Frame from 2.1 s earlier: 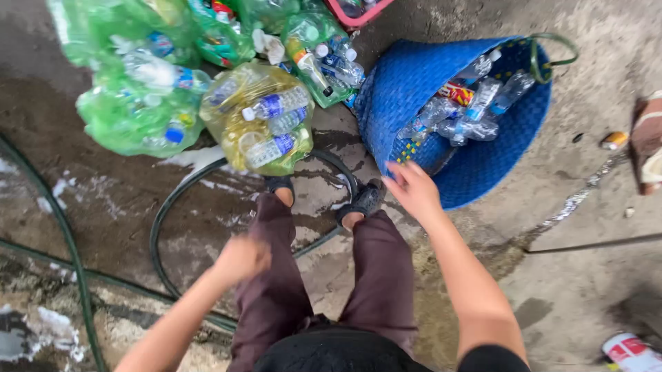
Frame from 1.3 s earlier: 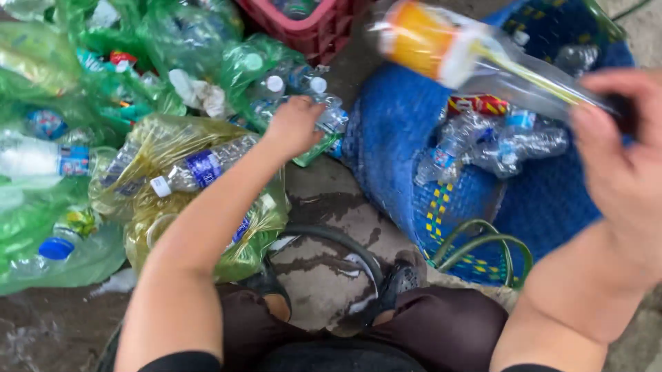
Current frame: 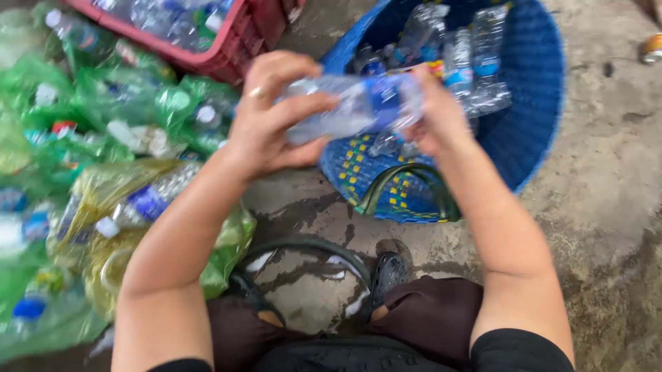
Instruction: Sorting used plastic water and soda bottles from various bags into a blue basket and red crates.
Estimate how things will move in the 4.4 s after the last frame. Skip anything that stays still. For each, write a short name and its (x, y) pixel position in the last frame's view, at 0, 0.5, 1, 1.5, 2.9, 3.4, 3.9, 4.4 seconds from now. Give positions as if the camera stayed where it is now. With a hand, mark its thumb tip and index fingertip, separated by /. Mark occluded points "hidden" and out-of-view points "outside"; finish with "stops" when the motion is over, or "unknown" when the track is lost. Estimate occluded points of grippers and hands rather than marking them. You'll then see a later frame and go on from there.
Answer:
clear bottle with dark blue label: (346, 106) (372, 106) (402, 156) (389, 166) (389, 166) hidden hidden hidden
clear bottle with light blue label: hidden hidden hidden (262, 94) (427, 149) (351, 155) (351, 155) hidden
clear bottle with light blue label: hidden hidden hidden (262, 152) (262, 152) (262, 152) (280, 151) (333, 158)
left hand: (326, 136)/(331, 100) (362, 90)/(348, 73) (305, 78)/(300, 76) (249, 75)/(234, 70) (378, 125)/(393, 97) (259, 140)/(261, 134) (274, 165)/(257, 138) (300, 197)/(315, 164)
right hand: (424, 65)/(408, 89) (456, 81)/(449, 74) (411, 120)/(403, 127) (380, 152)/(375, 138) (444, 171)/(431, 147) (373, 194)/(360, 176) (349, 183)/(344, 177) (405, 86)/(386, 139)

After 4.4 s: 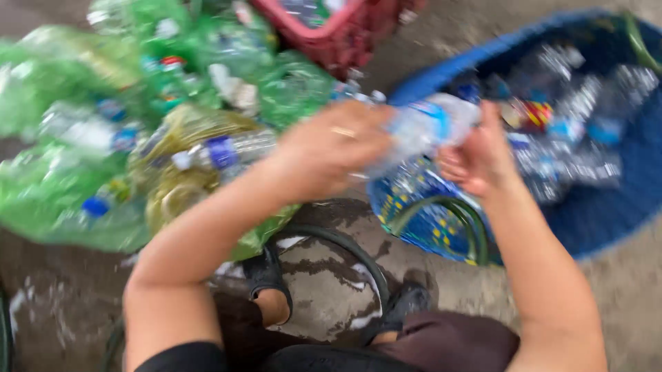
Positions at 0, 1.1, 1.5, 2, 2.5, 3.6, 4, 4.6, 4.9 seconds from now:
clear bottle with light blue label: hidden (425, 108) (427, 152) (421, 154) (421, 154) (421, 154) (421, 154) hidden hidden
clear bottle with light blue and red label: hidden (352, 71) (352, 71) (352, 71) (539, 106) (512, 155) (445, 160) stops
clear bottle with light blue and red label: hidden hidden hidden hidden (342, 105) (342, 105) (342, 105) (533, 91) (513, 134)
small green plastic bag: (295, 93) (295, 93) (295, 93) (337, 93) (339, 87) stops
left hand: (356, 169)/(386, 140) (415, 101)/(393, 70) (345, 116)/(344, 114) (329, 127)/(329, 101) (453, 100)/(446, 92) (421, 49)/(424, 40) (359, 123)/(359, 121) (467, 111)/(452, 88) (462, 126)/(451, 114)
right hand: (494, 98)/(454, 146) (452, 141)/(467, 100) (442, 173)/(452, 128) (444, 163)/(439, 142) (655, 83)/(558, 88) (517, 191)/(509, 163) (429, 206)/(424, 193) (614, 122)/(513, 113) (570, 130)/(565, 121)

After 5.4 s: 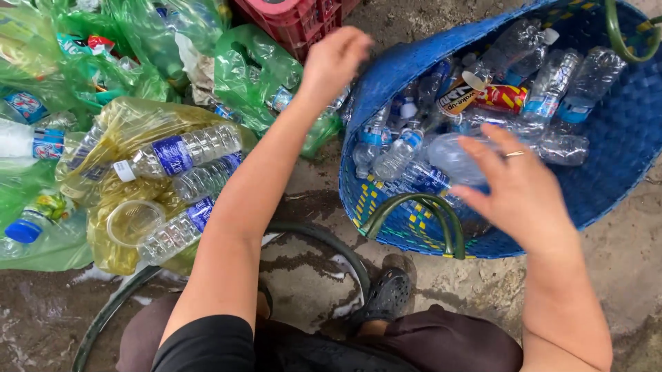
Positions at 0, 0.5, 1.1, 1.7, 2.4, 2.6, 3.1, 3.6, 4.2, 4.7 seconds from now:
blue woven basket: (496, 129) (487, 130) (504, 115) stops
clear bottle with light blue and red label: (457, 157) (421, 143) hidden hidden hidden hidden hidden hidden hidden hidden
clear bottle with light blue label and white cap: (334, 96) (334, 102) (446, 125) (414, 113) (408, 131) hidden hidden hidden hidden hidden
clear bottle with light blue label and white cap: (277, 98) (277, 98) (277, 98) (277, 98) (277, 98) (277, 98) (323, 63) outside (521, 154) (436, 132)
left hand: (365, 45)/(369, 44) (329, 129)/(316, 112) (402, 149)/(445, 132) (389, 110)/(377, 106) (310, 90)/(310, 88) (310, 109)/(308, 105) (300, 97)/(301, 84) (333, 22)/(315, 15) (468, 113)/(453, 138) (308, 95)/(306, 92)
right hand: (454, 198)/(465, 143) (389, 227)/(383, 220) (501, 87)/(450, 114) (463, 98)/(459, 76) (425, 132)/(438, 110) (419, 133)/(441, 107) (426, 122)/(433, 96) (451, 70)/(453, 63) (544, 189)/(569, 143) (451, 161)/(453, 120)

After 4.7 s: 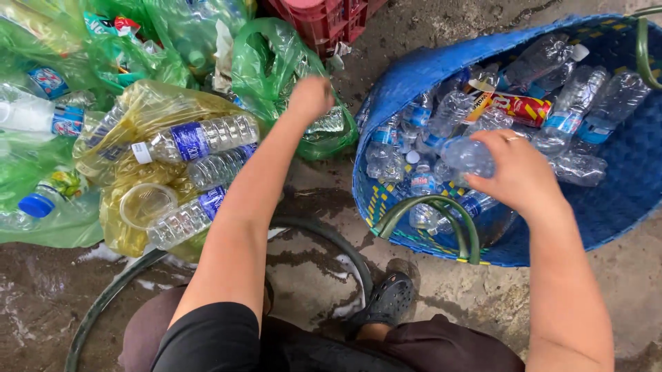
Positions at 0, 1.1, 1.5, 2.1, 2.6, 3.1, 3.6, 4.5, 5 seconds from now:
small clear bottle with light blue label: (324, 122) (324, 122) (306, 48) (460, 137) (431, 120) (427, 159) (413, 169) hidden hidden
clear bottle with light blue and pink label: hidden hidden hidden hidden hidden hidden hidden (437, 131) (438, 109)
small green plastic bag: (293, 88) (293, 88) (293, 88) (293, 88) (293, 88) (293, 88) (308, 105) (317, 108) (317, 108)
left hand: (327, 98)/(326, 95) (320, 115)/(318, 108) (325, 64)/(300, 34) (456, 165)/(466, 118) (441, 124)/(405, 90) (322, 100)/(319, 96) (310, 80)/(317, 67) (395, 174)/(429, 141) (375, 91)/(379, 97)
right hand: (467, 179)/(474, 139) (433, 141)/(423, 127) (446, 122)/(425, 123) (505, 98)/(472, 111) (441, 170)/(464, 98) (434, 168)/(427, 135) (433, 177)/(427, 151) (499, 88)/(464, 112) (503, 112)/(514, 93)

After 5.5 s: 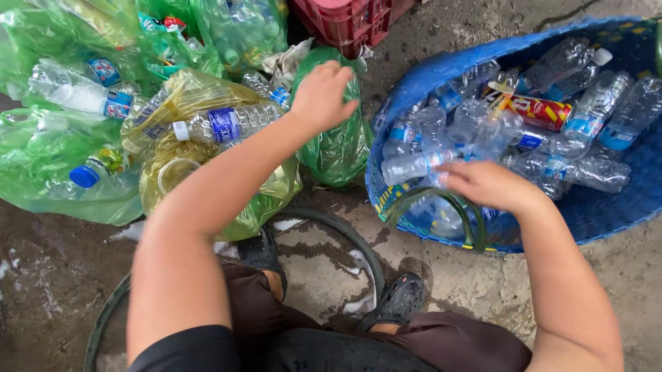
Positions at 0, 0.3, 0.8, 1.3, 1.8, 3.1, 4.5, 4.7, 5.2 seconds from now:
blue woven basket: (522, 134) (527, 155) (496, 129) (483, 137) stops
ribbed Aquafina bottle with white cap: (228, 124) (228, 124) (228, 124) (260, 135) (351, 55) hidden hidden hidden hidden
ribbed Aquafina bottle: (255, 137) (255, 137) (255, 137) (255, 137) hidden (372, 131) (422, 131) (436, 113) (393, 125)
ribbed Aquafina bottle with white cap: (225, 175) (225, 175) (225, 175) (225, 175) (225, 175) (225, 175) (225, 175) (268, 195) (246, 171)
yellow plastic bag: (207, 155) (207, 155) (207, 155) (207, 155) (207, 155) (207, 155) (207, 155) (207, 155) (232, 180)
small green plastic bag: (333, 124) (347, 123) (312, 109) stops
clear plastic cup: (179, 176) (179, 176) (179, 176) (179, 176) (179, 176) (179, 176) (179, 176) (179, 176) (129, 173)
left hand: (364, 101)/(362, 83) (346, 150)/(341, 140) (295, 75)/(287, 65) (273, 147)/(254, 126) (376, 95)/(375, 28) (331, 148)/(344, 102) (352, 175)/(340, 132) (262, 223)/(265, 185) (247, 200)/(241, 163)
right hand: (442, 185)/(436, 172) (430, 241)/(428, 229) (368, 191)/(377, 183) (355, 189)/(356, 183) (444, 98)/(417, 101) (461, 114)/(438, 154) (420, 161)/(428, 123) (436, 135)/(452, 110) (428, 140)/(431, 112)

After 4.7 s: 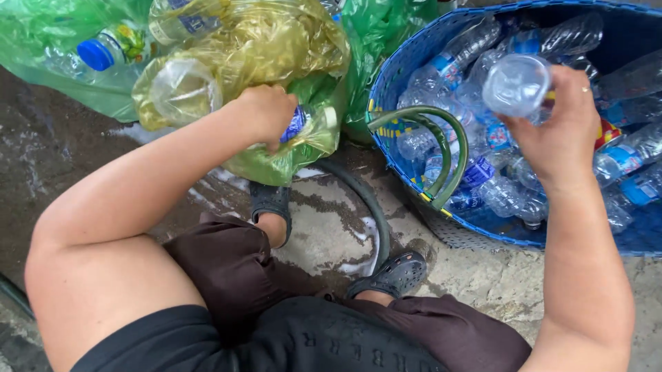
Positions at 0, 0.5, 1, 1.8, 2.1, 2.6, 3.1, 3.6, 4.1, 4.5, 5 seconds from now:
ribbed Aquafina bottle: (515, 88) (460, 87) hidden hidden hidden hidden hidden hidden hidden hidden hidden
ribbed Aquafina bottle with white cap: (284, 124) (273, 86) (540, 88) (464, 92) (481, 108) hidden hidden hidden hidden hidden hidden
ribbed Aquafina bottle with white cap: hidden hidden hidden outside outside outside outside (202, 3) (230, 12) outside (524, 39)
yellow plastic bag: (248, 83) (251, 93) (200, 87) (200, 87) (200, 87) (209, 60) (184, 46) (219, 62) (252, 74) (252, 64) (252, 64)
clear plastic cup: (186, 91) (117, 42) (111, 112) (106, 163) stops
left hand: (268, 153)/(280, 110) (264, 123)/(267, 75) (549, 132)/(572, 105) (484, 64)/(455, 69) outside outside outside outside outside outside outside/(464, 17)
right hand: (499, 114)/(537, 90) (495, 118)/(511, 85) (594, 97)/(570, 101) (476, 115)/(496, 60) (493, 111)/(497, 76) (369, 35)/outside (249, 60)/(253, 57) (223, 4)/outside (247, 35)/outside outside outside/(635, 41)

